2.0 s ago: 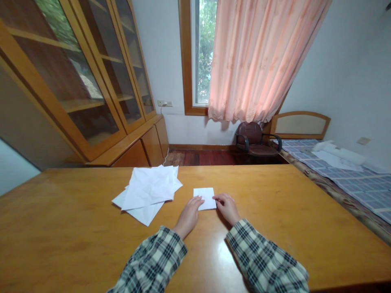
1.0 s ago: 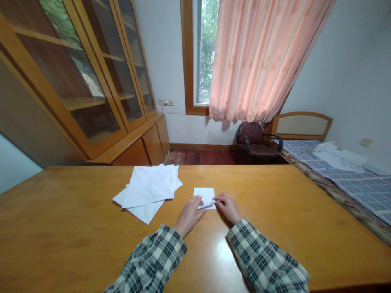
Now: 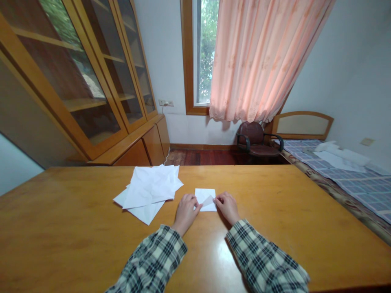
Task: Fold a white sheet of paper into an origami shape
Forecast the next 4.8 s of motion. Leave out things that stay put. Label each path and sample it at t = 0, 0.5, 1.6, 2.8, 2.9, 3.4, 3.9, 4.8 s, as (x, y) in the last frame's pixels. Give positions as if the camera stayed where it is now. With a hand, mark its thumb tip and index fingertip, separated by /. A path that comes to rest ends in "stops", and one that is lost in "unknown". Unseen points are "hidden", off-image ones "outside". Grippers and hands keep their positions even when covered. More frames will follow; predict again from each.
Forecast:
left hand: (201, 205)/(198, 208) (201, 204)/(197, 208) (199, 205)/(197, 208) (195, 207)/(203, 201) stops
right hand: (215, 199)/(216, 202) (214, 198)/(216, 202) (208, 200)/(217, 199) (214, 198)/(217, 199) (214, 197)/(217, 199) (211, 202)/(207, 200) stops

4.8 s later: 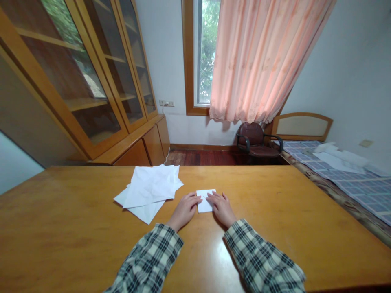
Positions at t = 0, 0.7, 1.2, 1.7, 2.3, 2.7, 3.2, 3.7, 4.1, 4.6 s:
left hand: (195, 205)/(203, 201) (197, 207)/(202, 204) (200, 205)/(202, 204) (203, 201)/(200, 204) (203, 202)/(202, 197) (202, 202)/(205, 198) (201, 201)/(206, 199) (203, 203)/(205, 199) (202, 202)/(206, 199) (198, 202)/(206, 199)

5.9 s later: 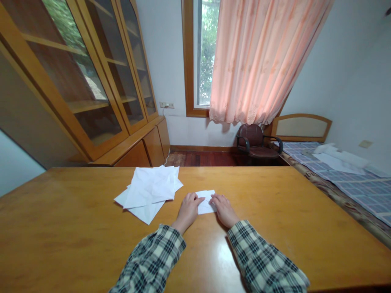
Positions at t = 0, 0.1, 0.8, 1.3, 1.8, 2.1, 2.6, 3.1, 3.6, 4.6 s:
folded white origami paper: (206, 202) (207, 202) (207, 202) (207, 208) (207, 212) stops
left hand: (198, 203)/(205, 199) (197, 203)/(205, 199) (199, 204)/(206, 199) (199, 206)/(208, 205) (204, 210)/(207, 204) (204, 209)/(204, 195) (203, 207)/(203, 198) stops
right hand: (220, 208)/(210, 204) (220, 208)/(210, 204) (217, 204)/(211, 201) (214, 203)/(212, 198) (210, 205)/(209, 200) (210, 205)/(208, 199) (213, 205)/(209, 201) (213, 205)/(211, 204) (213, 205)/(210, 201) (211, 208)/(207, 207)

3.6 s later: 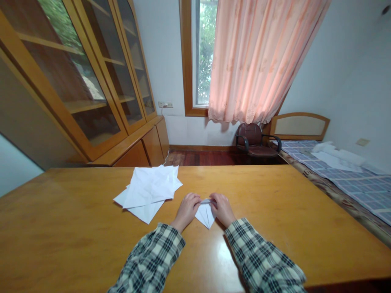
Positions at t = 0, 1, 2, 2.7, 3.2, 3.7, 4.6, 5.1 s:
right hand: (213, 204)/(209, 200) (211, 207)/(206, 206) (213, 205)/(210, 207) (213, 208)/(209, 211) (212, 208)/(209, 209) (210, 202)/(211, 204) stops

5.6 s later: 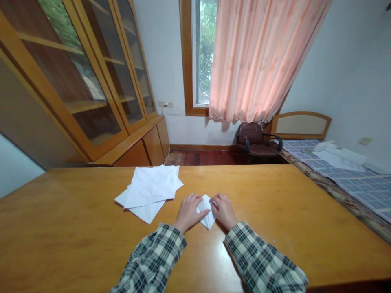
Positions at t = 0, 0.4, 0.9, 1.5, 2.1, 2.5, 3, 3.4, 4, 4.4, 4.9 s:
left hand: (208, 211)/(205, 201) (207, 210)/(205, 200) (202, 206)/(204, 202) (195, 209)/(202, 201) (195, 210)/(203, 202) (197, 213)/(206, 209) (201, 221)/(204, 210) (200, 221)/(204, 209) (200, 218)/(204, 210) (195, 212)/(203, 209) (192, 209)/(199, 205)

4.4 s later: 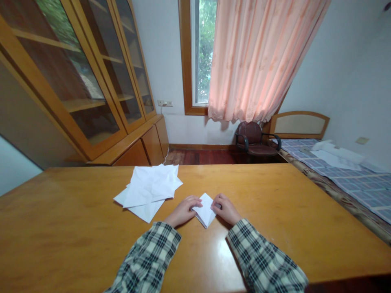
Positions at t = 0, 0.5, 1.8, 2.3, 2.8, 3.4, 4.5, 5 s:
left hand: (194, 211)/(202, 208) (192, 208)/(198, 204) (197, 200)/(195, 203) (197, 199)/(195, 202) (197, 199)/(197, 197) (198, 195)/(198, 197) (199, 200)/(199, 198) (201, 203)/(200, 198)
right hand: (213, 206)/(212, 207) (214, 199)/(212, 203) (215, 202)/(214, 201) (215, 198)/(215, 201) (214, 198)/(214, 200) (210, 196)/(213, 199) (212, 202)/(211, 203) (211, 203)/(210, 201)

